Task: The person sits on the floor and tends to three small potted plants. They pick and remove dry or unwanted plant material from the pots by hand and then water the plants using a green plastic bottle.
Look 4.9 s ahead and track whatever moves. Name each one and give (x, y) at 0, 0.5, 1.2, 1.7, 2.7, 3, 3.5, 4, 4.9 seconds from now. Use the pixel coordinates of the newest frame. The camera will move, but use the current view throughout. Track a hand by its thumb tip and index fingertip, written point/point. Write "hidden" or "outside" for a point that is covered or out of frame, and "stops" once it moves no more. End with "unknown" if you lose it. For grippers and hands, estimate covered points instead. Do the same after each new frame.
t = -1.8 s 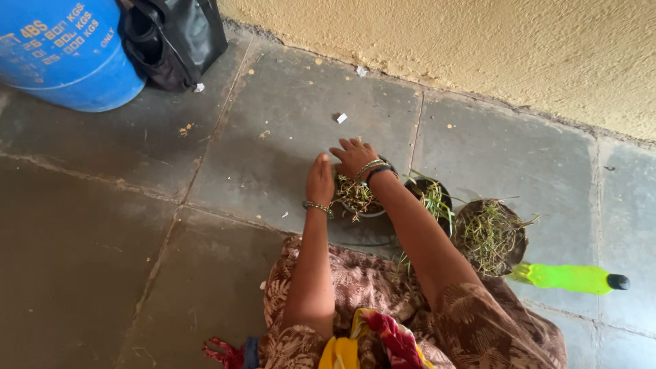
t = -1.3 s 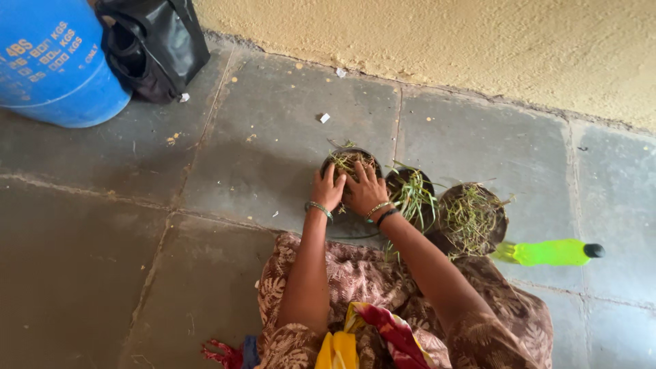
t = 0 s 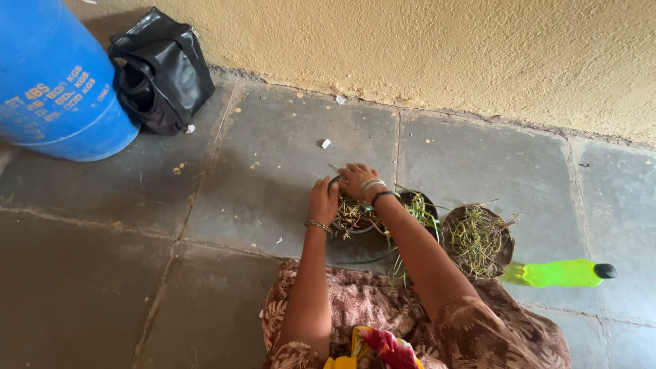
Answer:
left hand: (336, 186)/(328, 175) (356, 212)/(351, 192) (343, 192)/(336, 187) (380, 175)/(361, 162) (331, 182)/(328, 175) (369, 193)/(354, 173) (381, 229)/(379, 211) (359, 215)/(356, 217) (356, 221)/(367, 216)
right hand: (338, 184)/(339, 169) (362, 217)/(364, 192) (364, 249)/(355, 234) (398, 288)/(392, 279) stops

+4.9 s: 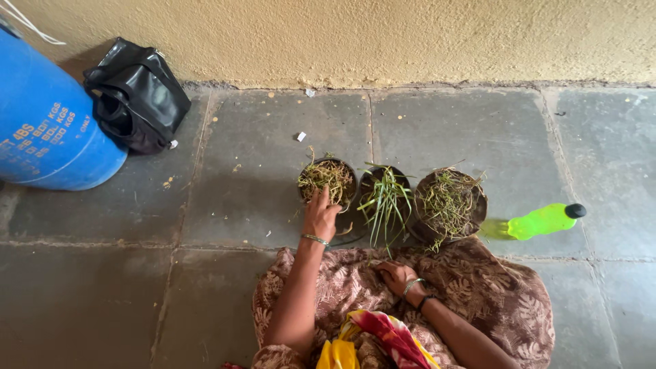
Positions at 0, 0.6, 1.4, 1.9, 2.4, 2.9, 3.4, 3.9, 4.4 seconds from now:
left hand: (329, 215)/(339, 208) (296, 215)/(305, 211) (336, 195)/(336, 188) (343, 204)/(346, 199) (359, 219)/(351, 221) (366, 209)/(367, 208) (387, 237)/(377, 214) (370, 228)/(372, 226) (398, 231)/(399, 232)
right hand: (382, 272)/(377, 266) (383, 274)/(378, 267) (359, 180)/(364, 166) (372, 221)/(369, 201) (396, 230)/(385, 215) (391, 206)/(393, 196) (363, 209)/(378, 175) (398, 214)/(392, 187) (389, 254)/(392, 235)

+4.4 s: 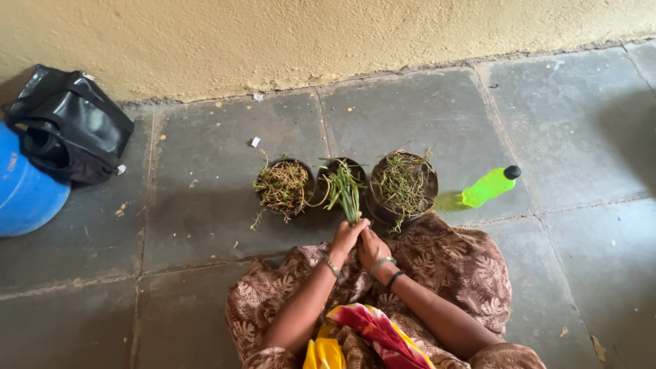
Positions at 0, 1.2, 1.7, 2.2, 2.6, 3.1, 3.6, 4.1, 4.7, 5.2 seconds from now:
left hand: (365, 217)/(366, 218) (355, 223)/(359, 222) (358, 222)/(363, 220) (385, 254)/(386, 247) (385, 253)/(388, 246) (380, 251)/(385, 247) (377, 254)/(381, 252) (382, 266)/(380, 263) stops
right hand: (360, 241)/(360, 222) (362, 216)/(371, 196) (379, 221)/(378, 215) (375, 173)/(383, 154) (392, 192)/(398, 164) (414, 202)/(410, 196) (397, 161)/(399, 147) (400, 186)/(403, 162) (488, 193)/(512, 178) (479, 184)/(512, 168)

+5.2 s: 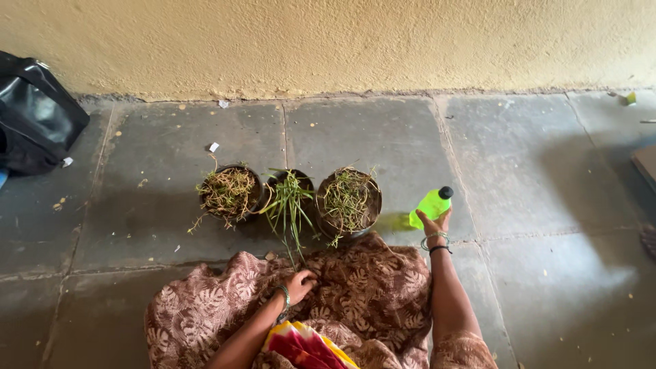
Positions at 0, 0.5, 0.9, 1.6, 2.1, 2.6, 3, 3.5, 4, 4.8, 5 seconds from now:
green plastic bottle with black cap: (430, 207) (451, 192) (422, 189) (444, 180) (425, 174) (413, 160) (364, 143) (346, 151) (316, 141) (243, 137) (256, 128)
left hand: (315, 280)/(314, 275) (316, 281)/(316, 277) (317, 283)/(316, 276) (319, 283)/(318, 277) (317, 282)/(316, 278) (322, 285)/(322, 279) (325, 289)/(324, 281) (323, 292)/(323, 284) (246, 233)/(249, 230) (203, 224)/(211, 219) (203, 225)/(211, 220)
right hand: (414, 205)/(445, 193) (446, 194)/(439, 182) (430, 195)/(410, 181) (436, 184)/(415, 171) (417, 182)/(405, 164) (406, 161)/(393, 151) (352, 154)/(324, 145) (348, 157)/(321, 148) (315, 158)/(287, 147) (255, 152)/(214, 147) (264, 139)/(228, 130)

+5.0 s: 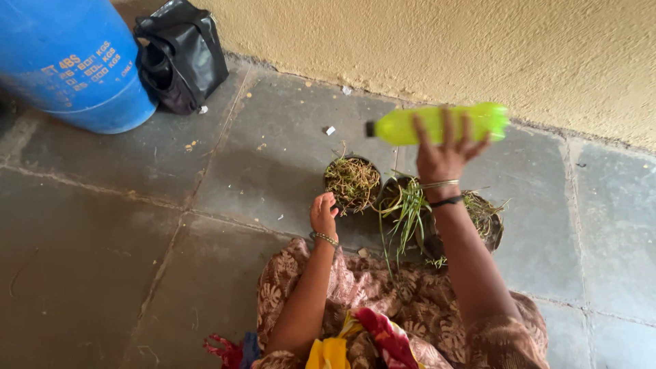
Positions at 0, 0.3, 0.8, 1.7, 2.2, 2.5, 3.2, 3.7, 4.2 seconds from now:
green plastic bottle with black cap: (438, 125) (433, 132) (408, 134) (438, 160) (576, 245) (565, 252) stops
left hand: (325, 198)/(330, 195) (327, 198)/(331, 195) (328, 196)/(331, 194) (330, 197)/(333, 195) (331, 200)/(333, 199) (331, 203)/(334, 201) (339, 205)/(338, 201) (460, 188)/(456, 184) (491, 212)/(472, 196)
right hand: (429, 136)/(412, 120) (429, 146)/(407, 130) (408, 154)/(381, 138) (432, 178)/(458, 150) (555, 241)/(591, 234) (543, 248)/(577, 245) (570, 282)/(613, 280) (503, 191)/(506, 181) (470, 217)/(471, 201)

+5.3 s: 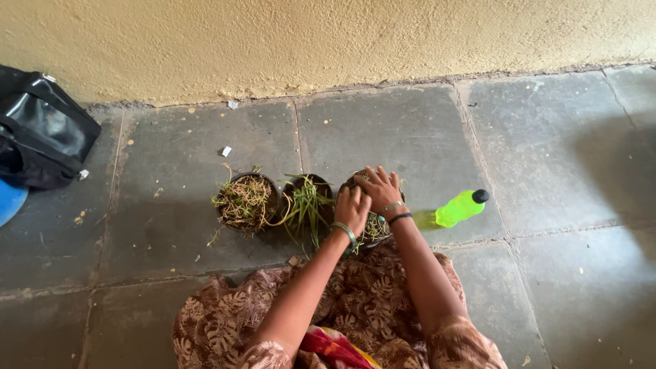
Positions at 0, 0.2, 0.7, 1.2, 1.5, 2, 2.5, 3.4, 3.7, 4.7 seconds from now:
left hand: (369, 197)/(358, 186) (385, 219)/(372, 203) (280, 211)/(285, 202) (252, 205)/(256, 197) (280, 195)/(281, 188) (328, 211)/(326, 205) (295, 186)/(288, 176) (311, 215)/(296, 201) (320, 233)/(312, 220) (205, 202)/(210, 188)
right hand: (363, 194)/(356, 174) (384, 214)/(371, 187) (329, 190)/(329, 174) (282, 201)/(284, 183) (304, 212)/(299, 199) (325, 243)/(317, 236) (294, 173)/(300, 156) (304, 222)/(310, 200) (316, 222)/(313, 210) (221, 212)/(217, 193)

